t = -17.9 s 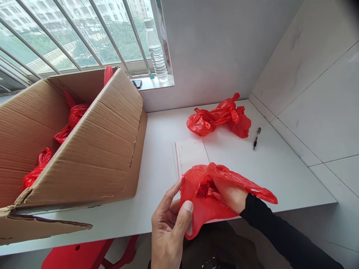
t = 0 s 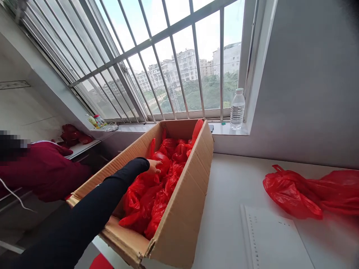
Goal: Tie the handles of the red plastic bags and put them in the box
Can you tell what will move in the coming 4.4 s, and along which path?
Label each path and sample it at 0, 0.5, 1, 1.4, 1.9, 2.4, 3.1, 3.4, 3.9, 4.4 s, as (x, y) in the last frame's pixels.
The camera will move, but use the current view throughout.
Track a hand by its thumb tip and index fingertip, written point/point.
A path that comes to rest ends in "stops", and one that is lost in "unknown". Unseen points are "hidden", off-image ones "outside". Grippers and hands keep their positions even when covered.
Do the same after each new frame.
red plastic bag with snack packets: (291, 193) (291, 193) (291, 193) (291, 193) (323, 220) outside outside outside outside outside

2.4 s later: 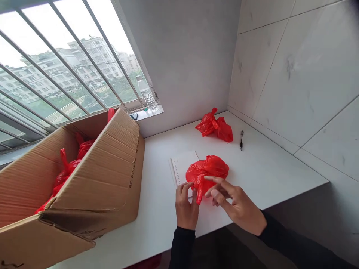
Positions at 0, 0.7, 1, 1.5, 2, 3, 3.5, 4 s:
red plastic bag with snack packets: (206, 174) (205, 189) (207, 192) (210, 192) (203, 195) (205, 201) (212, 200) (213, 201)
left hand: (194, 191)/(194, 183) (199, 205)/(198, 191) (175, 201)/(175, 199) (180, 208)/(179, 199) (174, 218)/(177, 208) (181, 217)/(182, 198) (188, 216)/(187, 197) (187, 219)/(190, 206)
right hand: (214, 192)/(205, 178) (220, 188)/(215, 181) (232, 182)/(230, 181) (239, 181)/(238, 176) (217, 192)/(214, 194) (208, 191)/(202, 193) (224, 193)/(218, 195) (227, 197)/(217, 194)

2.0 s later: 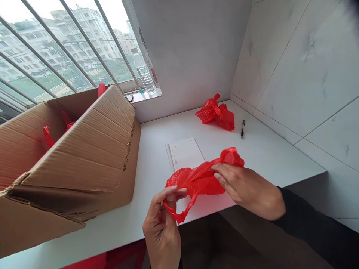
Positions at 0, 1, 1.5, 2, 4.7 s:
red plastic bag with snack packets: (201, 180) (202, 186) (209, 186) (211, 185) (186, 164)
left hand: (170, 200)/(174, 190) (178, 199)/(179, 181) (186, 198)/(185, 180) (185, 201)/(187, 188) (208, 161)/(208, 181)
right hand: (217, 175)/(213, 178) (205, 176)/(200, 179) (222, 178)/(216, 180) (227, 181)/(216, 178) (198, 157)/(187, 149)

